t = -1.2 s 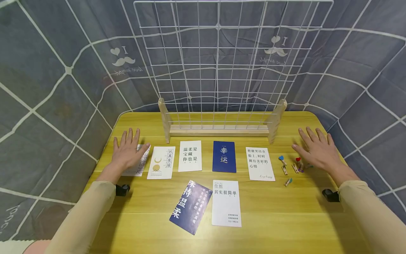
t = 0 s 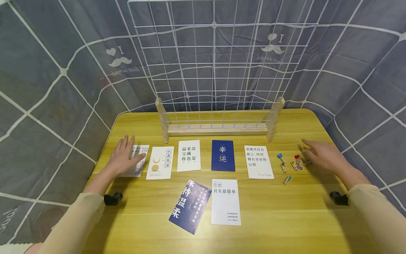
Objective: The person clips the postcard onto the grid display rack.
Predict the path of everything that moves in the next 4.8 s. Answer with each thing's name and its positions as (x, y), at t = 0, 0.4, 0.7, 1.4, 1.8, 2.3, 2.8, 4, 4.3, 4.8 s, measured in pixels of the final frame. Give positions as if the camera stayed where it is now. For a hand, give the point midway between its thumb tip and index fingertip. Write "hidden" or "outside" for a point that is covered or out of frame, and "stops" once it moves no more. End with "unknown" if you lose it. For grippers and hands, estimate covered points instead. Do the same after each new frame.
left hand: (136, 145) (134, 153) (130, 160) (129, 164) (129, 163) (128, 164) (129, 161) (126, 161) (125, 161) (120, 158)
right hand: (300, 145) (303, 154) (305, 159) (308, 162) (308, 161) (308, 159) (307, 161) (308, 161) stops

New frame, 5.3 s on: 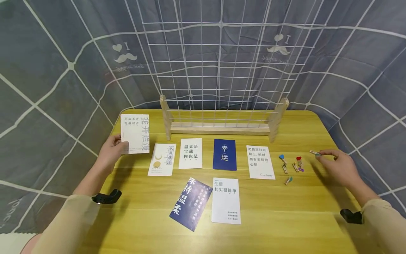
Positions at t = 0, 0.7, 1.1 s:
white postcard with large gray-purple calligraphy: (135, 133) (153, 100) (160, 78)
wooden clip with green heart: (315, 153) (290, 99) (259, 69)
left hand: (122, 138) (140, 105) (146, 84)
right hand: (316, 154) (293, 101) (263, 72)

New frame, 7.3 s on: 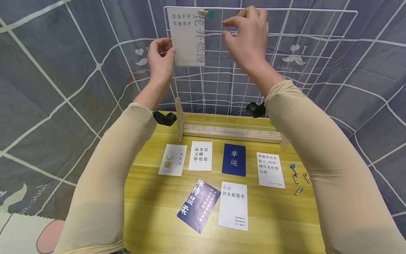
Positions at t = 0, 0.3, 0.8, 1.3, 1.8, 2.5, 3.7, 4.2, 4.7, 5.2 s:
left hand: (169, 43) (166, 43) (171, 72) (173, 98) (171, 125) (165, 147) (166, 160) (168, 161) unknown
right hand: (224, 23) (228, 31) (239, 64) (258, 91) (277, 120) (296, 143) (312, 165) (311, 168) (309, 164) (316, 162)

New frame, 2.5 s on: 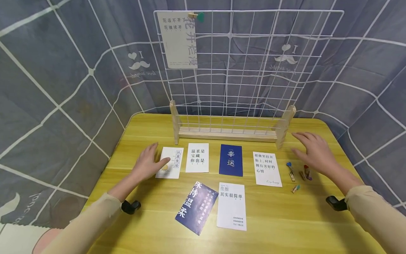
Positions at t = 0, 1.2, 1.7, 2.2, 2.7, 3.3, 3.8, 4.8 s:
wooden clip with red heart: (306, 169) (306, 169) (307, 168) (307, 166) (310, 164) (313, 163) (315, 166) (313, 169)
left hand: (160, 150) (163, 164) (164, 165) unknown
right hand: (291, 142) (307, 163) (307, 165) (304, 162) (311, 160) (314, 159) (313, 162) (315, 169)

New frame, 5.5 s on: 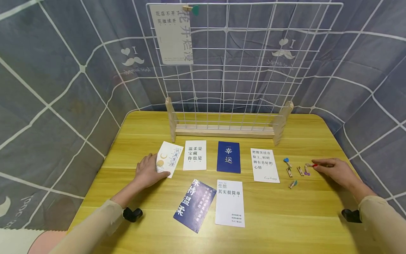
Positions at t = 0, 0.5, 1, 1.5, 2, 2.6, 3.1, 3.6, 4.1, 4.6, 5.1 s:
white postcard with gold moon and sun: (168, 159) (169, 157) (168, 156) (166, 152) (167, 148) (177, 130) (193, 107) (206, 88) (213, 67) (220, 51) (224, 41)
wooden clip with red heart: (311, 165) (311, 165) (311, 165) (311, 164) (312, 164) (314, 145) (300, 98) (273, 67) (259, 39) (252, 23) (253, 17)
left hand: (160, 164) (160, 162) (155, 157) (151, 154) (152, 151) (163, 135) (177, 113) (189, 94) (196, 76) (202, 61) (206, 53)
right hand: (312, 164) (313, 164) (313, 165) (312, 165) (313, 166) (316, 147) (302, 101) (275, 68) (262, 42) (255, 25) (257, 19)

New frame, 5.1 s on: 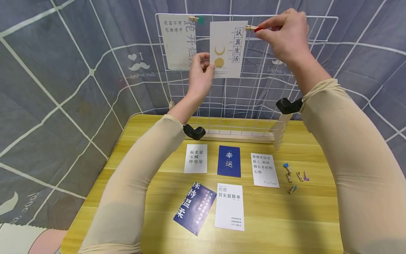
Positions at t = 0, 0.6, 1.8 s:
wooden clip with red heart: (254, 28) (262, 23) (258, 21)
left hand: (210, 60) (214, 57) (216, 55)
right hand: (258, 29) (267, 25) (263, 20)

